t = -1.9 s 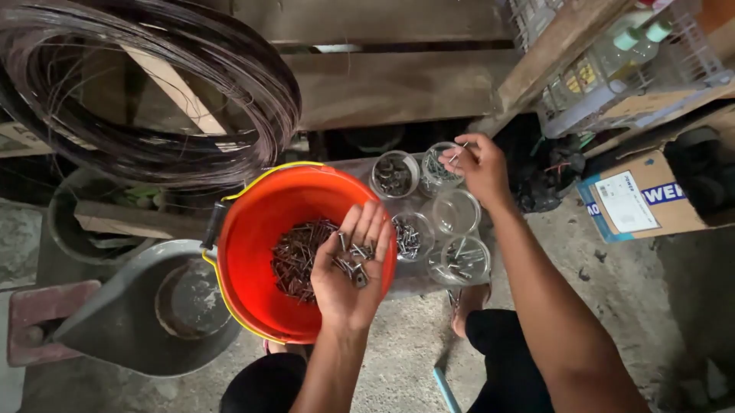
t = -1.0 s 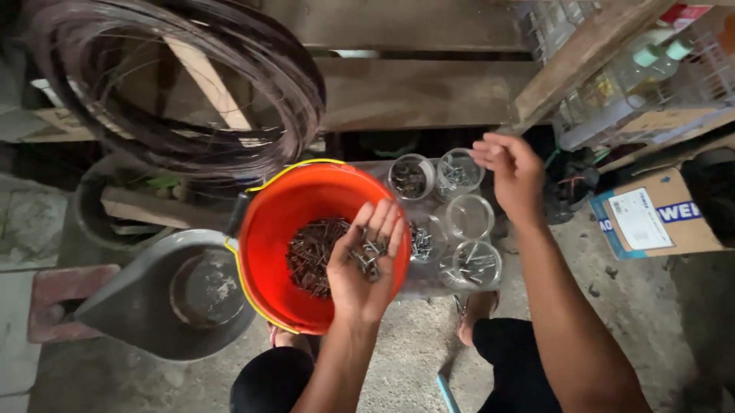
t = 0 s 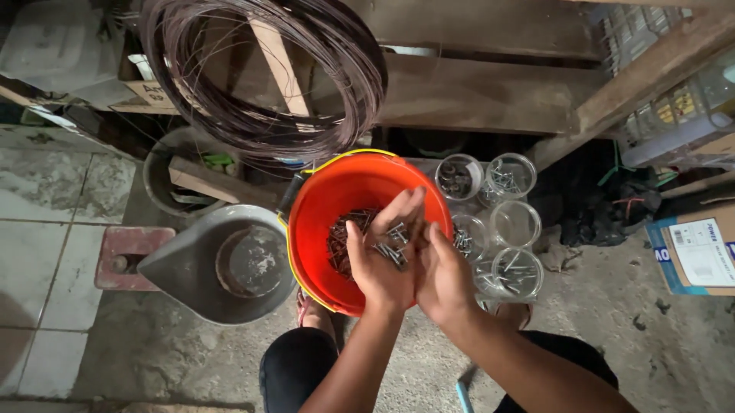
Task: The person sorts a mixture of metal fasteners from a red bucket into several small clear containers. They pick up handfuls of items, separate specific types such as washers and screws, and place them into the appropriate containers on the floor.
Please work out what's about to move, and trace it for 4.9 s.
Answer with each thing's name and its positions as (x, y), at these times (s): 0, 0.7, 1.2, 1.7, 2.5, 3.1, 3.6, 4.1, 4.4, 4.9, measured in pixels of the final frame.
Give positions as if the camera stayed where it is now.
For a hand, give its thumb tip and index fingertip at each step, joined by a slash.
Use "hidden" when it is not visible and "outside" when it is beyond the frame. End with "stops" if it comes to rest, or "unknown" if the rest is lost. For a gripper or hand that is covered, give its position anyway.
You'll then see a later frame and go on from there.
handful of short silver screws: (392, 243) (373, 239) (383, 240) (378, 247) (377, 243) (402, 245) (414, 252) (422, 263) (479, 224) (457, 245)
left hand: (343, 224)/(406, 193) (342, 213)/(375, 185) (356, 215)/(385, 185) (357, 219)/(378, 215) (359, 214)/(379, 202) (361, 222)/(423, 199) (363, 228)/(414, 191) (311, 238)/(376, 212) (319, 231)/(353, 213) (287, 229)/(309, 220)
right hand: (406, 239)/(411, 202) (391, 263)/(411, 208) (411, 253)/(401, 246) (490, 178)/(488, 183) (490, 174)/(487, 172) (438, 221)/(408, 217) (425, 222)/(409, 225) (422, 231)/(410, 242) (468, 224)/(464, 229) (467, 236)/(455, 232)

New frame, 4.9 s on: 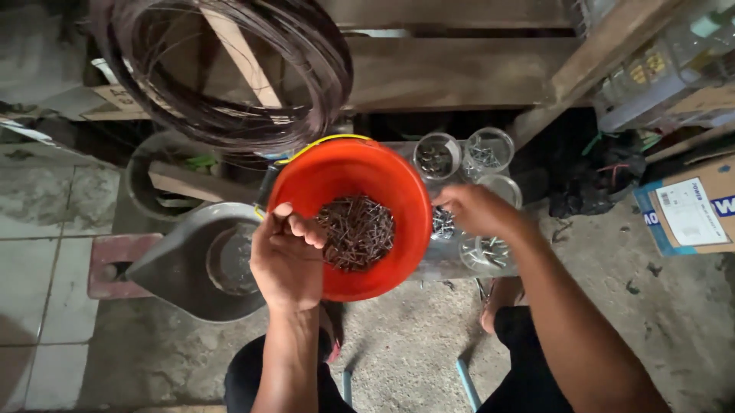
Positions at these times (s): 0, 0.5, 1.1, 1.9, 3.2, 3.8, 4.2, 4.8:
left hand: (267, 219)/(287, 208) (244, 223)/(261, 209) (158, 237)/(176, 207) (295, 237)/(292, 242) (288, 239)/(294, 252) (286, 241)/(291, 250) (287, 242)/(290, 251) (288, 240)/(288, 245)
right hand: (451, 213)/(439, 210) (375, 217)/(358, 213) (323, 217)/(324, 212) (333, 211)/(350, 204) (322, 219)/(333, 213) (314, 233)/(328, 227) (312, 238)/(323, 237) (299, 254)/(318, 252)

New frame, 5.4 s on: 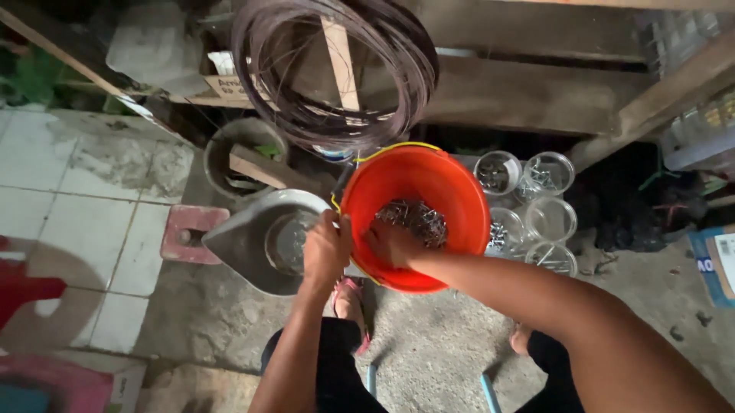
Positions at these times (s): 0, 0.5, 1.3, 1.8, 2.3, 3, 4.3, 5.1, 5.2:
handful of mixed screws and washers: hidden (396, 227) (402, 220) (424, 219) (442, 214) (425, 201) (440, 214) (446, 215) (446, 215)
bunch of brass washers: hidden hidden hidden (427, 224) (441, 213) (421, 200) (436, 214) stops
left hand: (347, 218)/(343, 224) (351, 208)/(336, 184) (387, 208)/(408, 201) (410, 187)/(424, 184) (429, 183)/(446, 170) (409, 175)/(425, 156) (424, 198)/(448, 167) (430, 201)/(452, 170) (430, 201)/(452, 171)
right hand: (363, 236)/(372, 240) (371, 219)/(377, 235) (400, 197)/(399, 217) (434, 180)/(418, 199) (519, 170)/(489, 186) (543, 189)/(531, 167) (462, 223)/(459, 211) (475, 218)/(472, 212) (478, 217)/(473, 211)

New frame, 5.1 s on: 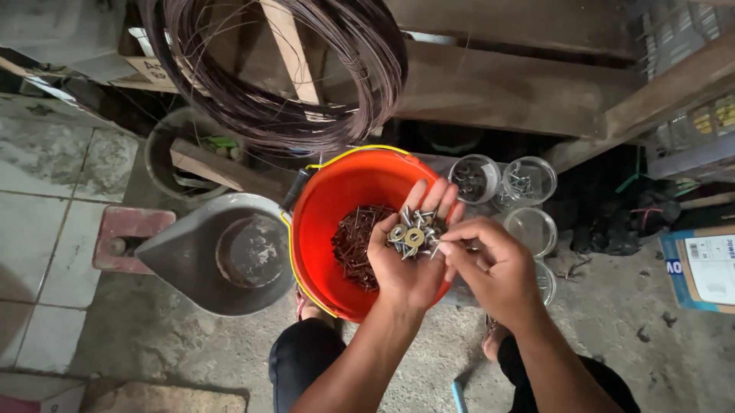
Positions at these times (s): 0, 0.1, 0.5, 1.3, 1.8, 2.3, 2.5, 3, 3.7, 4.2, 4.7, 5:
handful of mixed screws and washers: (416, 234) (416, 234) (410, 231) (420, 236) (428, 240) (423, 244) (421, 239) (393, 230) (396, 232) (415, 242) (411, 241) (398, 237)
bunch of brass washers: (409, 236) (409, 237) (404, 234) (408, 238) (419, 243) (427, 239) (499, 229) (510, 214) (470, 178) stops
left hand: (397, 218)/(424, 181) (398, 218)/(424, 182) (393, 216)/(419, 180) (409, 222)/(434, 190) (419, 226)/(443, 195) (419, 224)/(442, 197) (409, 218)/(430, 192) (380, 207)/(397, 180) (383, 209)/(402, 181) (402, 223)/(423, 191) (398, 224)/(416, 191) (383, 219)/(401, 184)
right hand: (447, 243)/(444, 237) (451, 243)/(446, 236) (465, 239)/(459, 233) (433, 260)/(441, 253) (421, 255)/(420, 234) (431, 238)/(429, 232) (509, 216)/(497, 214) (510, 227)/(506, 187) (518, 181)/(516, 152) (443, 248)/(438, 226) (436, 249)/(438, 242) (490, 219)/(491, 198)

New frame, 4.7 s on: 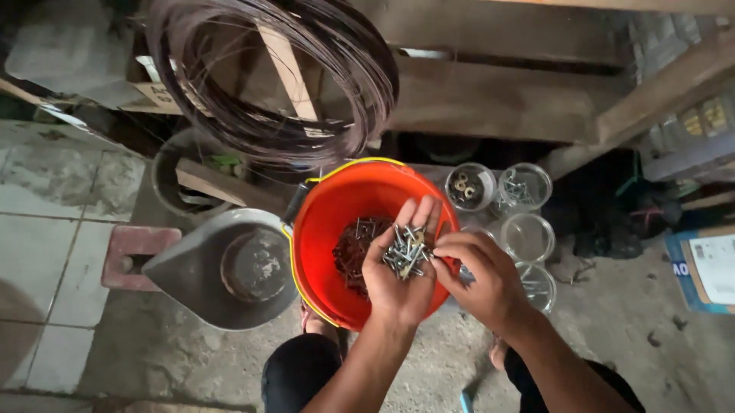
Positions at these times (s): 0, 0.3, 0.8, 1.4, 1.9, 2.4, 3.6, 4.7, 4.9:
handful of mixed screws and washers: (408, 250) (394, 247) (385, 245) (393, 249) (404, 259) (407, 266) (414, 261) stops
long silver nail: hidden hidden hidden hidden hidden hidden (438, 238) (450, 245) (511, 219)
left hand: (394, 234)/(411, 201) (379, 229)/(397, 195) (370, 226)/(387, 192) (380, 228)/(398, 196) (390, 240)/(414, 208) (396, 243)/(421, 212) (401, 239)/(421, 213) (407, 240)/(430, 212) (407, 241)/(430, 213)
right hand: (432, 257)/(433, 250) (484, 227)/(484, 206) (508, 236)/(505, 227) (489, 196)/(484, 188) (445, 257)/(442, 233) (424, 261)/(416, 248) (509, 206)/(508, 191) (458, 238)/(459, 227) (526, 218)/(532, 209)

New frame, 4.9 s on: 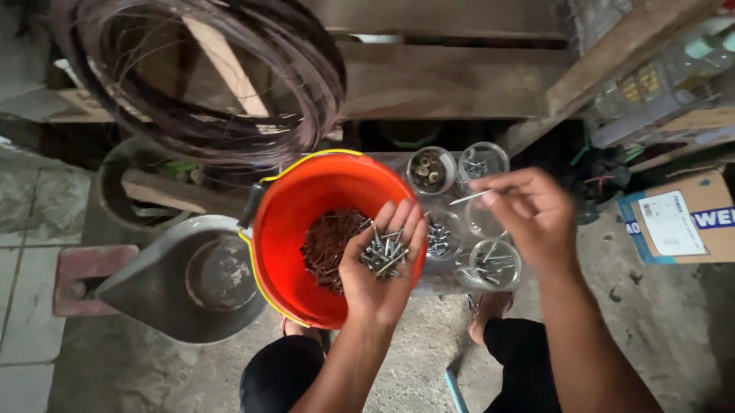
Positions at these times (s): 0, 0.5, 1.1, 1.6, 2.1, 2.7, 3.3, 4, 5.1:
handful of mixed screws and washers: (384, 254) (389, 250) (388, 253) (386, 255) (376, 249) (383, 249) (377, 252) (381, 250) (369, 247)
long silver nail: hidden hidden hidden (435, 230) (506, 181) hidden hidden hidden hidden
left hand: (371, 231)/(391, 200) (379, 229)/(396, 200) (380, 234)/(397, 205) (373, 231)/(389, 212) (362, 230)/(377, 210) (372, 227)/(391, 197) (367, 234)/(381, 206) (372, 231)/(384, 205) (356, 228)/(369, 198)
right hand: (483, 196)/(488, 185) (506, 175)/(511, 158) (399, 270)/(388, 251) (443, 233)/(435, 222) (518, 175)/(515, 169) (486, 167)/(478, 152) (399, 262)/(385, 252) (400, 249)/(395, 238) (451, 229)/(445, 221)

